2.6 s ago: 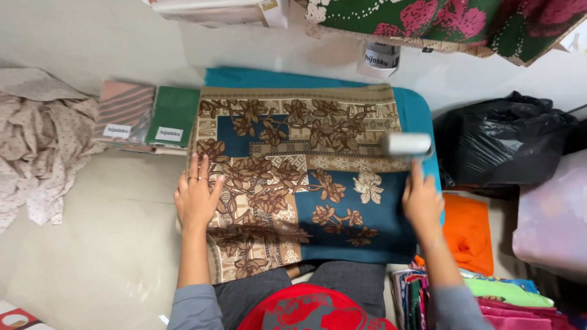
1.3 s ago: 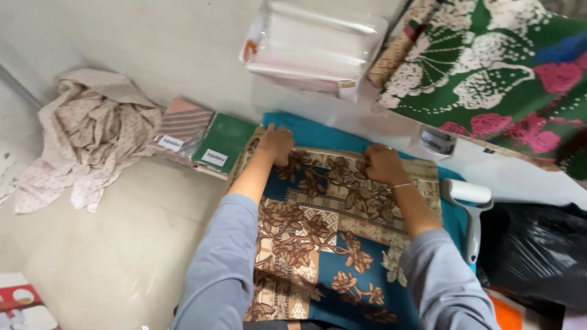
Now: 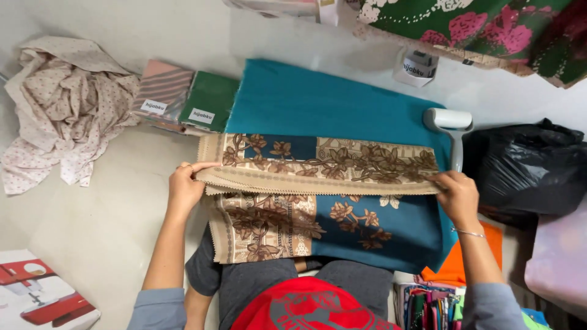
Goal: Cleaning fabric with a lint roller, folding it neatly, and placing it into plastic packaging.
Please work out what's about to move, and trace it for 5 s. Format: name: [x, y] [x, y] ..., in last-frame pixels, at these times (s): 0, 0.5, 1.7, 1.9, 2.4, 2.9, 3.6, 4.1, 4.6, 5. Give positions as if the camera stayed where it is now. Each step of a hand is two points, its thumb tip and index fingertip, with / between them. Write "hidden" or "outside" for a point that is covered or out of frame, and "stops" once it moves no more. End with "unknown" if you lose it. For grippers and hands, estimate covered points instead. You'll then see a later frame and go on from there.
white lint roller with grey handle: [451, 122] [451, 122] [451, 122] [451, 122] [451, 122] [451, 122] [455, 121] [487, 118] [376, 138] [422, 157]
brown and blue floral scarf: [321, 192] [326, 199] [344, 184] [339, 168] [334, 169] [330, 168] stops
left hand: [198, 188]/[217, 164] [202, 160]/[203, 148] [164, 116]/[137, 105] [215, 82]/[206, 65] [240, 92]/[237, 81] [277, 166]/[287, 153] [248, 146]/[255, 139] [246, 158]/[252, 143] [332, 136]/[332, 119] [324, 134]/[317, 111]
right hand: [441, 190]/[433, 179] [445, 174]/[444, 164] [586, 175]/outside [510, 133]/[521, 119] [449, 131]/[455, 126] [406, 184]/[405, 169] [457, 179]/[454, 169] [494, 152]/[506, 143] [387, 179]/[388, 154] [417, 194]/[430, 171]

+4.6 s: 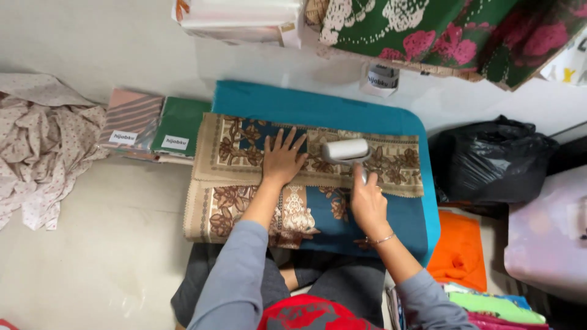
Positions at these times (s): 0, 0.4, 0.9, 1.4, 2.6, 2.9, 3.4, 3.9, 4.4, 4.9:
white lint roller with grey handle: [348, 151] [392, 164] [399, 134] [309, 137] [255, 133] [242, 163] [231, 162] [216, 134] [233, 163] [232, 163]
left hand: [306, 154]/[304, 137] [299, 152]/[289, 131] [244, 156]/[231, 139] [234, 155]/[223, 140] [222, 157]/[219, 144] [215, 151]/[215, 143] [194, 154]/[195, 139] [190, 152]/[187, 139] [210, 121]/[210, 118] [202, 115]/[204, 111]
right hand: [363, 188]/[361, 165] [393, 199]/[401, 177] [401, 162]/[406, 144] [322, 170]/[320, 148] [269, 160]/[267, 141] [264, 193]/[258, 171] [251, 191]/[246, 169] [232, 162]/[229, 142] [257, 198]/[249, 174] [257, 198]/[250, 174]

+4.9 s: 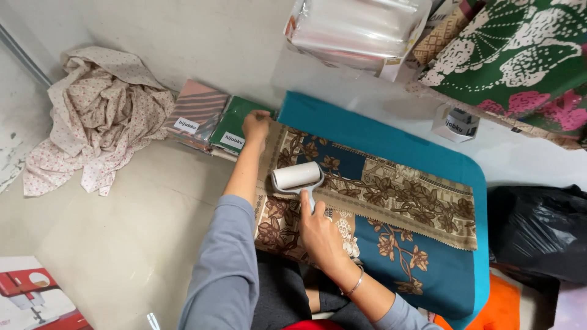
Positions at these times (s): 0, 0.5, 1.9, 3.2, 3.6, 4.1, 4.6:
white lint roller with grey handle: [297, 178] [290, 146] [361, 152] [444, 189] [449, 241] [473, 206] [489, 212]
left hand: [267, 119]/[269, 116] [264, 139]/[262, 129] [301, 171]/[289, 147] stops
right hand: [310, 216]/[308, 191] [299, 180]/[297, 157] [361, 184]/[369, 164] [437, 218]/[453, 201] [444, 277]/[459, 258] [467, 239]/[483, 223] [482, 243]/[497, 227]

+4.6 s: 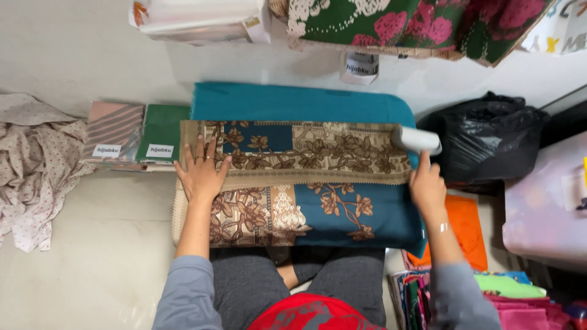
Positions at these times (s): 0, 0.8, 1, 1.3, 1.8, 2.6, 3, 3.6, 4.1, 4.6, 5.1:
white lint roller with grey handle: [418, 141] outside [548, 38] [549, 42] [540, 46] stops
brown and blue floral scarf: [296, 183] [296, 183] [296, 183] [296, 183] [300, 191] [309, 171] [307, 163] [303, 157] stops
teal cloth: [301, 105] [301, 105] [301, 105] [301, 105] [301, 105] [301, 105] [301, 105] [306, 232] [307, 235] [303, 239] [306, 230]
left hand: [230, 156]/[214, 139] [227, 164]/[209, 145] [228, 164]/[210, 145] [223, 153]/[208, 137] [201, 136]/[204, 132] [169, 97]/[173, 87] [198, 94]/[199, 89] [206, 203]/[184, 189] [201, 214]/[176, 212] [181, 232]/[165, 217] [181, 219]/[171, 215]
right hand: [415, 171]/[423, 152] [551, 114]/[585, 88] [549, 82]/[562, 55] [517, 108]/[536, 85] [389, 144]/[390, 134] [469, 114]/[477, 109] [417, 107]/[425, 101] [412, 194]/[425, 186] [420, 199]/[424, 211] [419, 199]/[425, 208] [419, 202]/[423, 205]

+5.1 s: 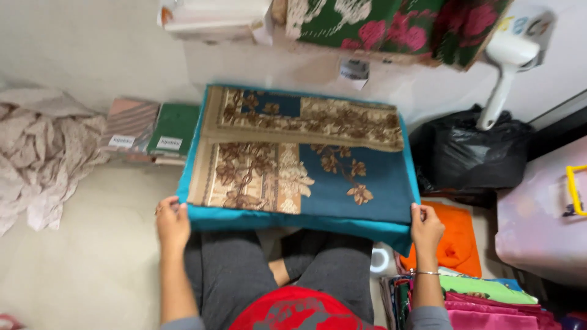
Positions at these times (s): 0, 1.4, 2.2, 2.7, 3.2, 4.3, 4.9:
brown and blue floral scarf: [301, 154] [301, 154] [315, 160] [316, 146] [311, 138] [310, 135] [305, 134]
teal cloth: [301, 223] [297, 210] stops
left hand: [184, 206]/[175, 201] [198, 172]/[196, 167] [246, 88]/[247, 89] [200, 127]/[194, 115] [243, 90]/[231, 82] [212, 178]/[217, 170] [236, 180]/[228, 158]
right hand: [414, 206]/[418, 210] [441, 199]/[448, 193] [393, 119]/[402, 115] [472, 140]/[478, 138] [423, 114]/[425, 111] [416, 200]/[412, 190] [487, 104]/[526, 88]

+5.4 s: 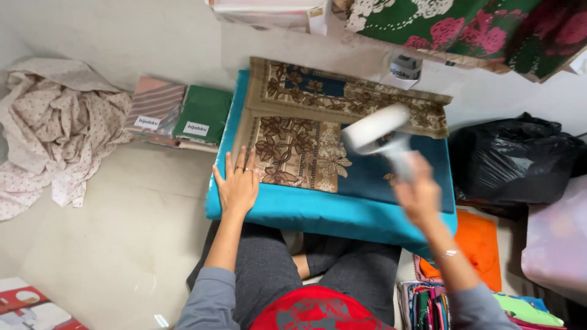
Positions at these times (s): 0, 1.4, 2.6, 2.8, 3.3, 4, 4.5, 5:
white lint roller with grey handle: [378, 130] [294, 171] [334, 147] [346, 189] [377, 148] [420, 159] [438, 147] [444, 209]
left hand: [255, 171]/[253, 150] [244, 171]/[245, 151] [260, 174]/[250, 155] stops
right hand: [399, 180]/[412, 154] [315, 206]/[310, 181] [339, 182]/[346, 160] [363, 223]/[364, 199] [378, 182]/[387, 162] [418, 192]/[430, 175] [434, 176]/[447, 160] [459, 248]/[466, 224]

